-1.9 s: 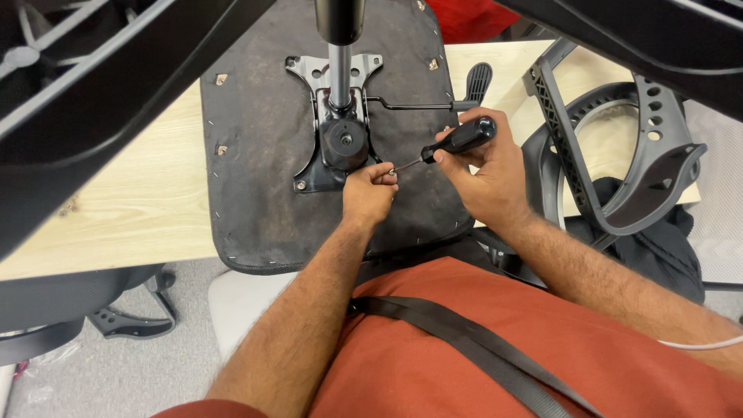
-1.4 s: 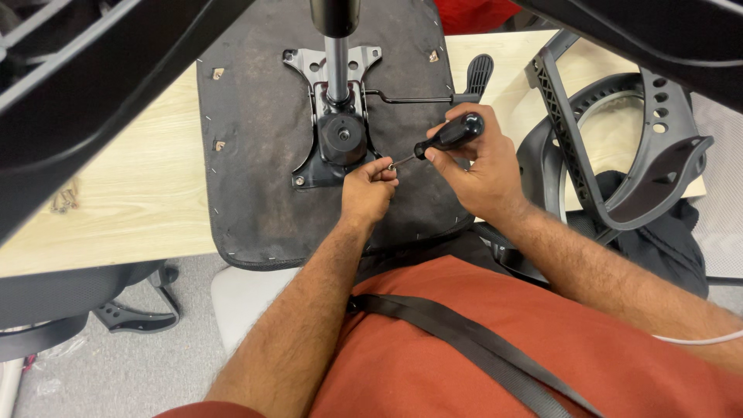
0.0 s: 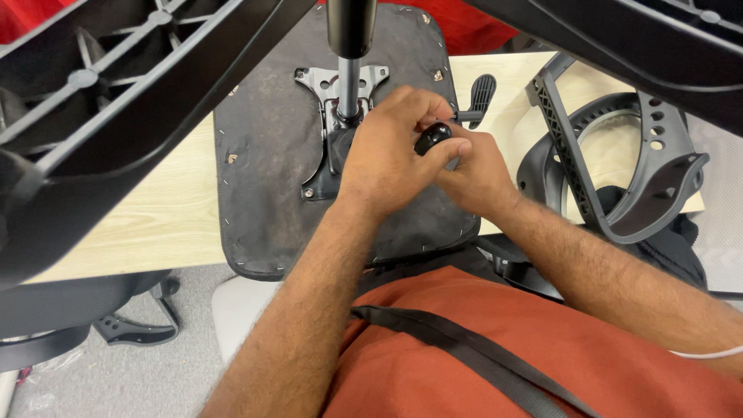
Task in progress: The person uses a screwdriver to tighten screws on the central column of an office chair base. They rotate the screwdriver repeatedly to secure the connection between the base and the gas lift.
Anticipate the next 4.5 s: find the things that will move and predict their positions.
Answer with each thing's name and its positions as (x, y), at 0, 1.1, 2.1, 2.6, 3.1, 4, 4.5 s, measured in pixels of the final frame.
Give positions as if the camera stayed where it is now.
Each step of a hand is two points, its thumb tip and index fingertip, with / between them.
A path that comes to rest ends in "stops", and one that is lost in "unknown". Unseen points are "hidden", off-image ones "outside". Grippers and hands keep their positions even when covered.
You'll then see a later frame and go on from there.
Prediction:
black-handled screwdriver: (431, 140) (432, 142) (433, 149) (428, 146) (424, 151) (410, 140) (403, 140)
left hand: (460, 147)/(444, 116) (455, 151)/(459, 111) (470, 165)/(440, 127) (439, 159)/(440, 124) (450, 169)/(444, 115) (446, 152)/(411, 133) (437, 150)/(404, 131)
right hand: (426, 163)/(422, 139) (433, 162)/(426, 150) (427, 174)/(427, 168) (415, 175)/(407, 153) (422, 176)/(413, 164) (401, 198)/(411, 195) (400, 198)/(410, 189)

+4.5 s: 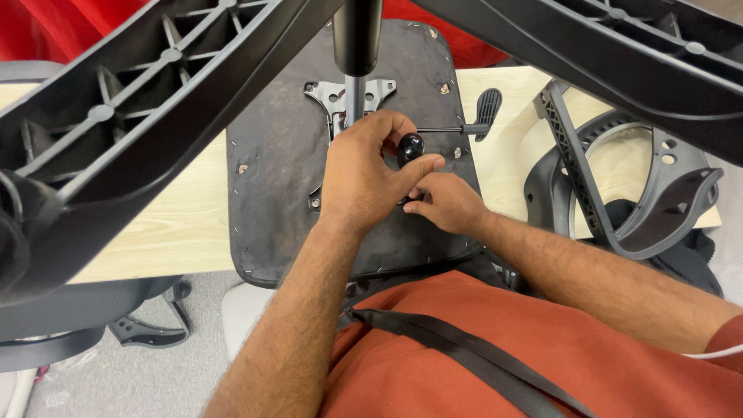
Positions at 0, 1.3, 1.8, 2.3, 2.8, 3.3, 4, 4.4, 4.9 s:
black-handled screwdriver: (409, 152) (430, 164) (393, 193) (396, 205) (422, 200) (429, 214) (411, 173) (388, 172) (357, 171)
metal screw: hidden hidden hidden hidden (138, 242) (125, 223) (45, 277) stops
black star-shaped chair base with casters: (358, 6) (358, 6) (358, 6) (358, 6) (358, 6) (358, 6) (358, 6) (346, 87) (272, 112)
left hand: (441, 164)/(409, 146) (430, 200)/(407, 148) (407, 225)/(402, 215) (295, 236)/(307, 229) (171, 237)/(163, 236) (149, 225)/(139, 228) (206, 181)/(199, 189) (156, 139)/(344, 143) (84, 195)/(236, 174)
right hand: (406, 209)/(415, 199) (455, 185)/(442, 192) (427, 204)/(403, 208) (411, 223)/(408, 223) (433, 218)/(434, 217) (444, 234)/(447, 225) (411, 191)/(413, 178) (370, 185)/(365, 166) (326, 178)/(327, 167)

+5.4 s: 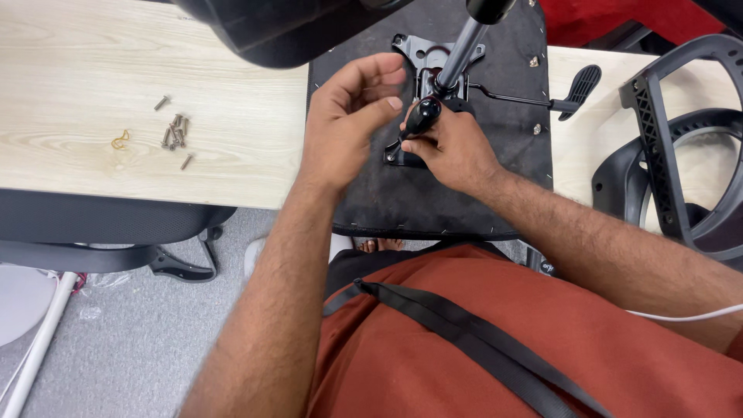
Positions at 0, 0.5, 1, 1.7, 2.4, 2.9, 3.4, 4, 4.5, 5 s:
black-handled screwdriver: (419, 121) (406, 103) (418, 105) (416, 106) (416, 118) (431, 130) (427, 116) (417, 119) (414, 130) (420, 124)
left hand: (397, 99)/(400, 53) (423, 113)/(415, 82) (424, 105)/(431, 68) (427, 110)/(409, 90) (453, 124)/(417, 104) (438, 137)/(442, 106) (423, 123)/(409, 102) (414, 148)/(407, 131) (409, 157)/(406, 145) (424, 152)/(409, 134)
right hand: (404, 144)/(409, 127) (412, 129)/(418, 99) (410, 135)/(410, 117) (411, 133)/(421, 121) (408, 150)/(416, 133) (416, 165)/(415, 137) (418, 137)/(426, 99) (412, 146)/(413, 93) (419, 135)/(404, 114) (413, 130)/(406, 109)

